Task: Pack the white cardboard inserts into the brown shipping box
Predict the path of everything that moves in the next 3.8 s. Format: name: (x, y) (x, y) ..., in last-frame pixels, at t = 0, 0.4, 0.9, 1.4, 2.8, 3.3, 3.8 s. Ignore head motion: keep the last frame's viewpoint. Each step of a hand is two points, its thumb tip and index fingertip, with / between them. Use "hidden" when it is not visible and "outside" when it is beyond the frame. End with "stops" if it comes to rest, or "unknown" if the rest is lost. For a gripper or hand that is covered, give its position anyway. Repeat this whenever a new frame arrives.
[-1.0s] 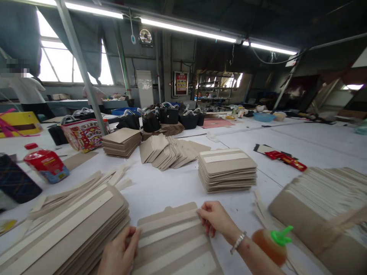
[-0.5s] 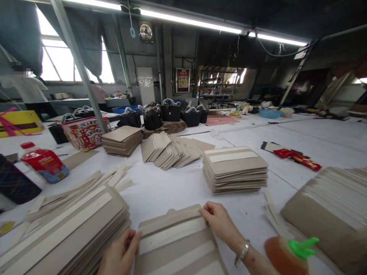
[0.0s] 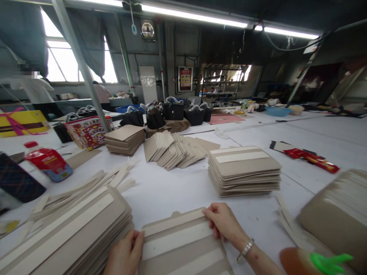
cardboard insert with white strips: (181, 247) (181, 246) (184, 242) (182, 242) (185, 244) (187, 243) (186, 246)

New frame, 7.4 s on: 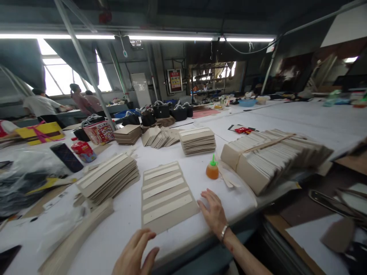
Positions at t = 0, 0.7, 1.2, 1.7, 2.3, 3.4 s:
cardboard insert with white strips: (166, 196) (162, 190) (163, 190) (161, 182) (161, 176) (167, 170)
left hand: (156, 246)/(156, 235) (155, 215)/(154, 211) (154, 205)/(153, 201) (151, 198)/(151, 197) (154, 190)/(152, 182) (156, 170)/(155, 168)
right hand: (201, 200)/(201, 196) (176, 211)/(179, 198) (174, 201)/(176, 189) (174, 193)/(173, 184) (170, 185)/(170, 174) (167, 170)/(168, 163)

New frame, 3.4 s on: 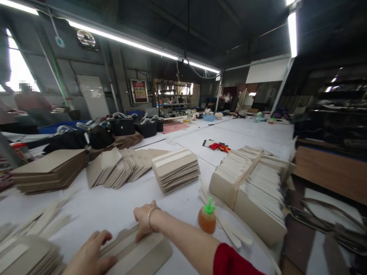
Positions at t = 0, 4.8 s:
cardboard insert with white strips: (138, 251) outside
right hand: (136, 246)/(138, 223) outside

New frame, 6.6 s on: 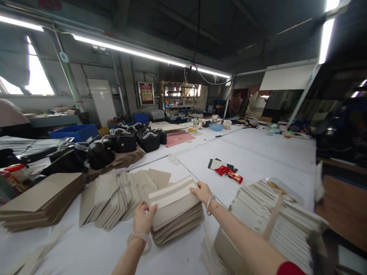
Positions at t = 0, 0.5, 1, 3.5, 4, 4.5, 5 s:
stack of folded cardboard inserts: (178, 220) (178, 220) (177, 216) outside outside outside outside
left hand: (154, 205)/(151, 211) (155, 204)/(142, 214) (160, 200)/(159, 206) outside outside outside outside

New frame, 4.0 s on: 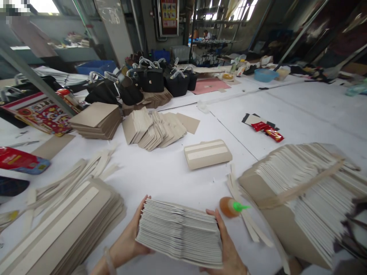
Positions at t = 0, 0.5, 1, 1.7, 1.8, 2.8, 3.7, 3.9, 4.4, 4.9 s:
stack of folded cardboard inserts: (179, 232) (180, 226) (184, 233) (183, 228) stops
left hand: (153, 251)/(145, 199) (149, 262)/(160, 202) (173, 271)/(177, 202) (160, 244)/(176, 201) (160, 244)/(176, 201) (165, 238)/(177, 201) (165, 235)/(177, 202) stops
right hand: (201, 266)/(219, 212) (205, 258)/(213, 208) (204, 257)/(212, 211) (189, 270)/(196, 218) (191, 269)/(195, 219) (233, 232)/(229, 222) outside/(226, 257) outside/(226, 264) outside/(227, 248) outside/(226, 252)

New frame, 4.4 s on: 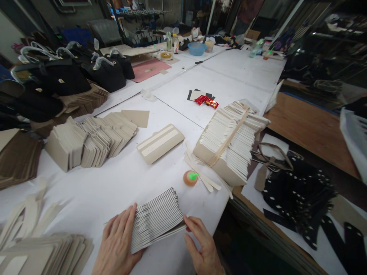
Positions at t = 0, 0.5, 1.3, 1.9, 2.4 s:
right hand: (189, 236)/(184, 218) (189, 240)/(185, 219) (189, 241)/(187, 225) (188, 240)/(186, 226) (187, 233)/(185, 212)

